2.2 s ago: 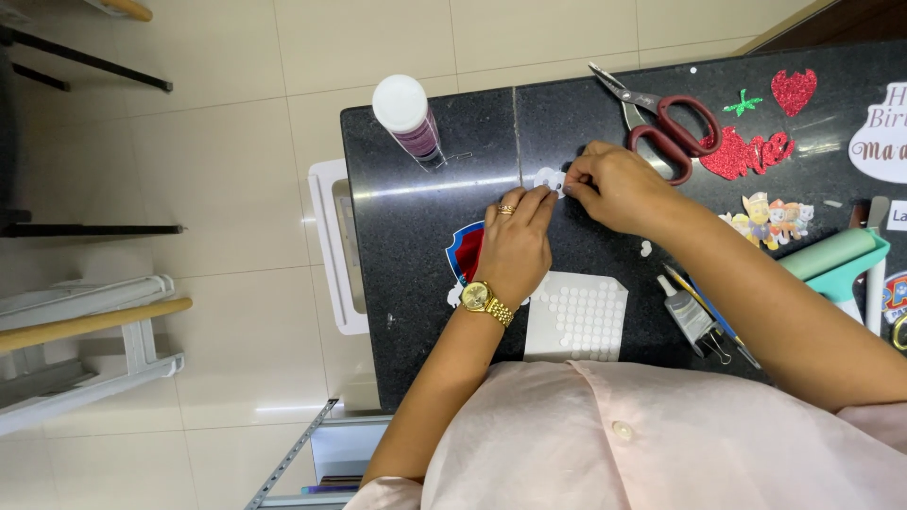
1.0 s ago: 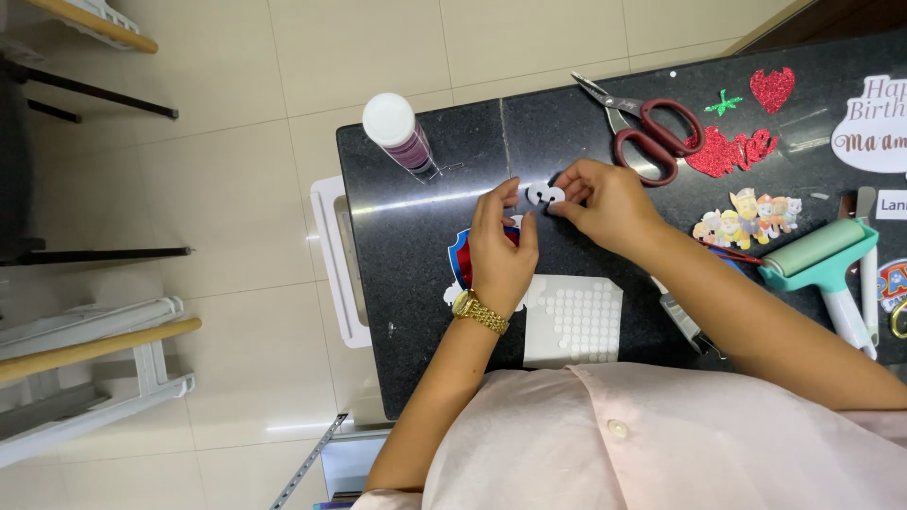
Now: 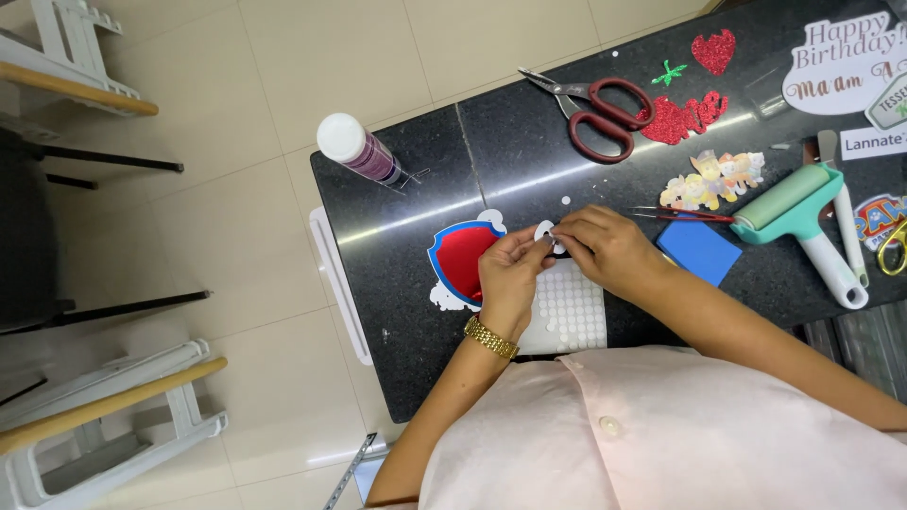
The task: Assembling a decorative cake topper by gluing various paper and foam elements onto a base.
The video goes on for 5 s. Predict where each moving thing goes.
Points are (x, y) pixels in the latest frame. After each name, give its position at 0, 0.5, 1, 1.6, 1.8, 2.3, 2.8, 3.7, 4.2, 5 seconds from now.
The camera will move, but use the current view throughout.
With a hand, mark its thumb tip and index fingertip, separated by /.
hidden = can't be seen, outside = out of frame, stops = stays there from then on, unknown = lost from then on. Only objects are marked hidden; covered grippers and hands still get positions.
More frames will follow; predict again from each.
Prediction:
red curved-tip tweezers: (685, 214) (651, 214) (581, 256) (580, 252) (584, 239) stops
right hand: (558, 231)/(553, 232) (657, 222)/(653, 204) (591, 257)/(581, 249) (587, 250)/(578, 245) (593, 239)/(582, 232) (583, 243)/(573, 236) (583, 240)/(572, 235) (586, 244)/(576, 239) (587, 238)/(574, 237) (592, 249)/(582, 243)

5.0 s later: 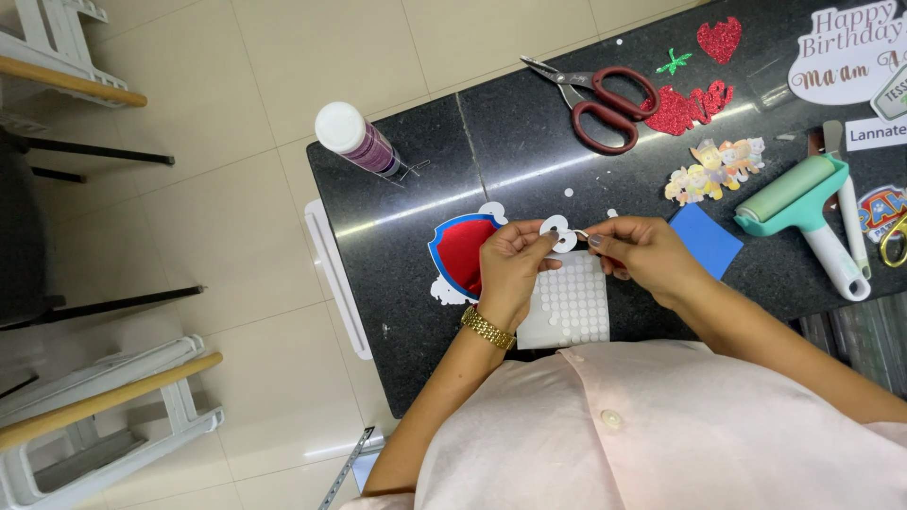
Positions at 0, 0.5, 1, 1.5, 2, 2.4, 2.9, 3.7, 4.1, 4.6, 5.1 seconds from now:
red curved-tip tweezers: (588, 237) (591, 240) (602, 210) (582, 228) (583, 224) (588, 222) (590, 226) (592, 227) (602, 211) (592, 224) (602, 217)
right hand: (594, 242)/(584, 236) (587, 241)/(578, 229) (606, 213)/(598, 205) (584, 222)/(573, 219) (584, 221)/(573, 218) (589, 221)/(577, 215) (584, 226)/(574, 216) (585, 223)/(573, 218) (603, 210)/(593, 203) (590, 226)/(581, 214) (596, 218)/(592, 205)

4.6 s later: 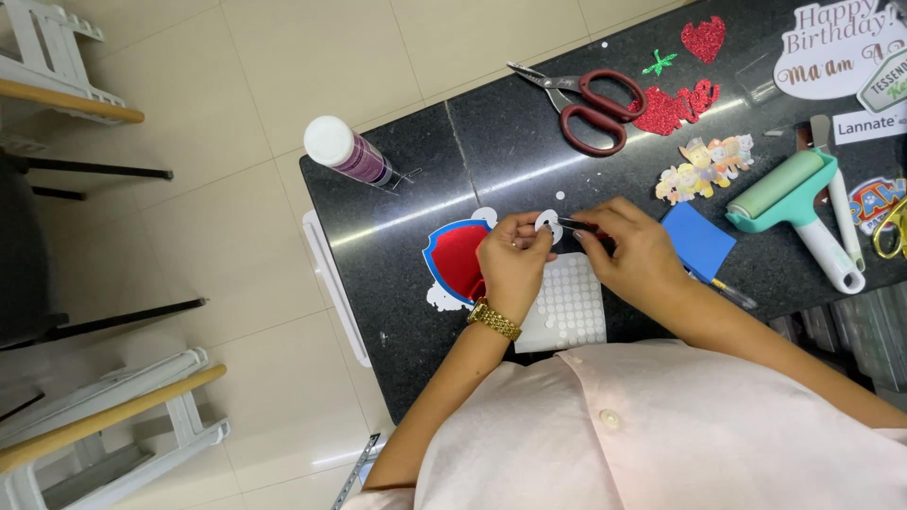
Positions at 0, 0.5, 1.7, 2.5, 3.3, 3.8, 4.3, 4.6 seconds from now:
red curved-tip tweezers: (584, 227) (594, 219) (598, 221) (598, 219) (599, 217) (588, 223) (605, 206) (587, 238)
right hand: (582, 228)/(573, 217) (588, 220)/(583, 207) (579, 226)/(577, 220) (578, 225)/(578, 222) (576, 219)/(579, 217) (569, 222)/(574, 224) (585, 215)/(585, 193) (570, 227)/(560, 218)

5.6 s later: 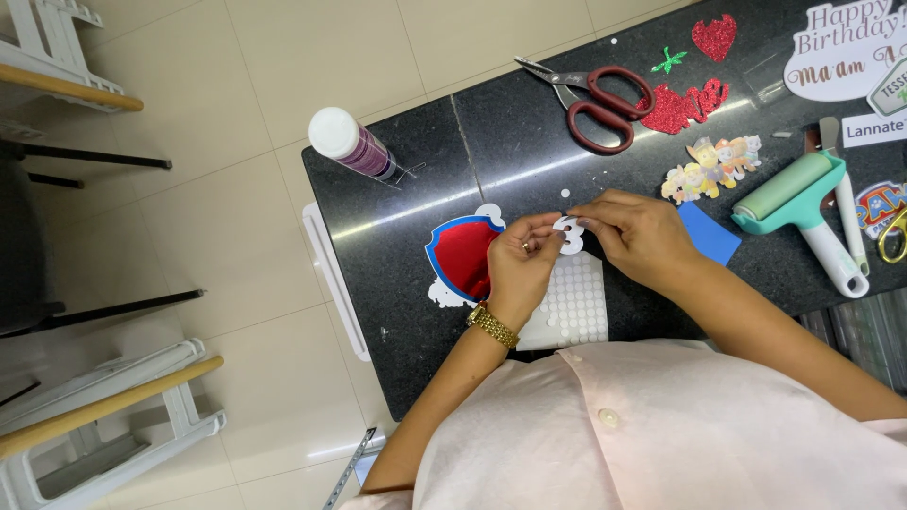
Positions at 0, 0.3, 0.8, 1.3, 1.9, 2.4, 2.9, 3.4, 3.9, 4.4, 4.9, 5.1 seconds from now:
blue and white number 3 cutout: (568, 235) (569, 235) (569, 235) (566, 235) (569, 248) (570, 248) (558, 233) (555, 222) stops
red curved-tip tweezers: hidden hidden hidden (588, 229) (579, 238) (580, 234) (609, 206) (607, 211) (571, 245) stops
left hand: (560, 237)/(556, 215) (558, 235)/(555, 213) (559, 235)/(556, 213) (558, 237)/(555, 213) (553, 239)/(559, 221) (554, 239)/(559, 223) (539, 232)/(537, 215) (537, 228)/(530, 213) (542, 231)/(534, 212) (551, 235)/(530, 213) stops
right hand: (581, 214)/(569, 213) (577, 220)/(566, 215) (577, 219)/(565, 216) (568, 227)/(570, 219) (572, 226)/(574, 230) (571, 231)/(579, 231) (600, 208)/(599, 201) (598, 209)/(593, 203) (568, 233)/(566, 234) (566, 233)/(567, 239) (568, 233)/(578, 250) (573, 232)/(579, 244)

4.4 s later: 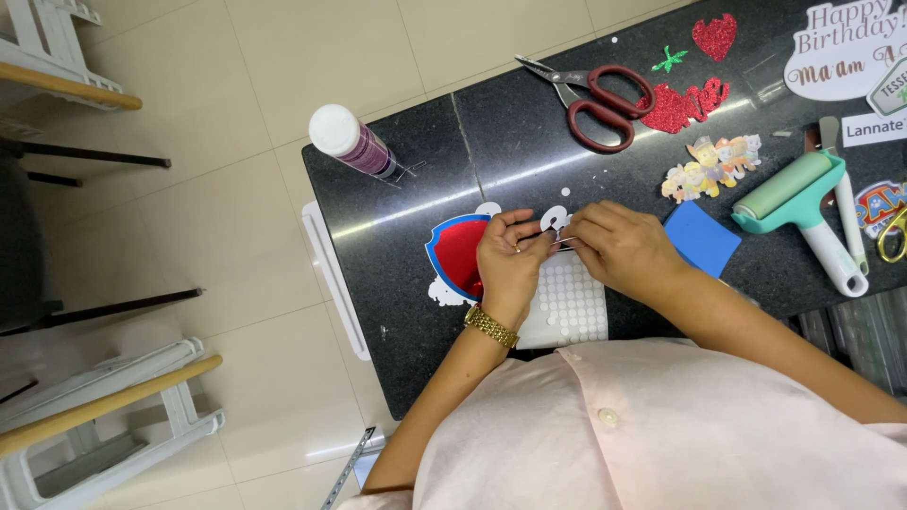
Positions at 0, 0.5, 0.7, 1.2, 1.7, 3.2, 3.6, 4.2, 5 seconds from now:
blue and white number 3 cutout: (556, 222) (556, 224) (554, 223) (551, 224) (537, 261) (518, 220) (488, 219) stops
red curved-tip tweezers: (568, 245) (566, 251) (569, 248) (624, 200) (599, 221) (549, 210) (516, 208) stops
red and blue shield cake topper: (458, 255) (458, 255) (458, 255) (458, 255) (458, 255) (468, 255) (461, 248) (457, 236) (457, 235)
left hand: (551, 234)/(530, 212) (551, 235)/(530, 214) (551, 235)/(530, 214) (543, 238)/(532, 212) (547, 277)/(560, 222) (488, 275)/(477, 249) (491, 273)/(481, 249) (491, 269)/(481, 242) (490, 268)/(480, 240)
right hand: (566, 232)/(567, 238) (568, 232)/(578, 249) (572, 231)/(579, 243) (611, 217)/(614, 194) (590, 221)/(575, 213) (553, 220)/(547, 209) (520, 209)/(512, 203) stops

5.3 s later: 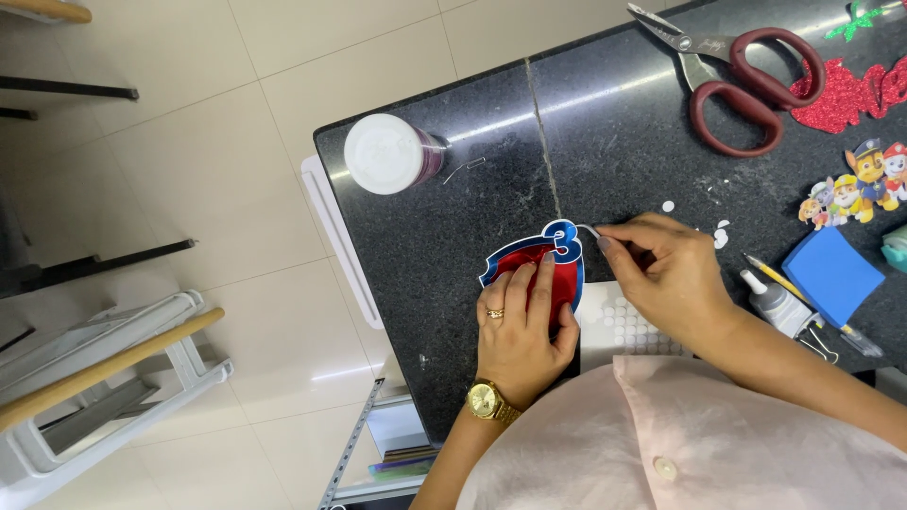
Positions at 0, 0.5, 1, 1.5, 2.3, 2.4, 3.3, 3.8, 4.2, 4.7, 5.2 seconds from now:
blue and white number 3 cutout: (561, 241) (561, 241) (561, 241) (562, 242) (566, 250) (565, 250) (569, 255) (573, 254) (564, 252) (565, 268) (557, 258)
red curved-tip tweezers: (605, 238) (607, 240) (607, 241) (650, 229) (643, 220) (633, 215) (618, 237) stops
red and blue shield cake topper: (537, 283) (537, 282) (537, 283) (539, 285) (555, 298) (555, 299) (561, 307) (564, 306) (562, 310) (560, 320) (562, 322)
left hand: (562, 305)/(552, 259) (562, 307)/(572, 264) (562, 306)/(574, 264) (565, 308)/(578, 261) (568, 275)/(551, 230) (566, 275)/(553, 233) (555, 259)/(562, 244) (560, 256)/(567, 242) (537, 257)/(547, 234) (556, 297)/(543, 229) (552, 284)/(536, 225)
right hand: (606, 238)/(596, 229) (606, 238)/(595, 229) (603, 239)/(593, 230) (633, 217)/(623, 205) (630, 205)/(625, 186) (620, 213)/(619, 192) (582, 266)/(569, 227) (578, 264)/(567, 229) (570, 279)/(561, 258) (568, 289)/(559, 265) (573, 280)/(564, 272)

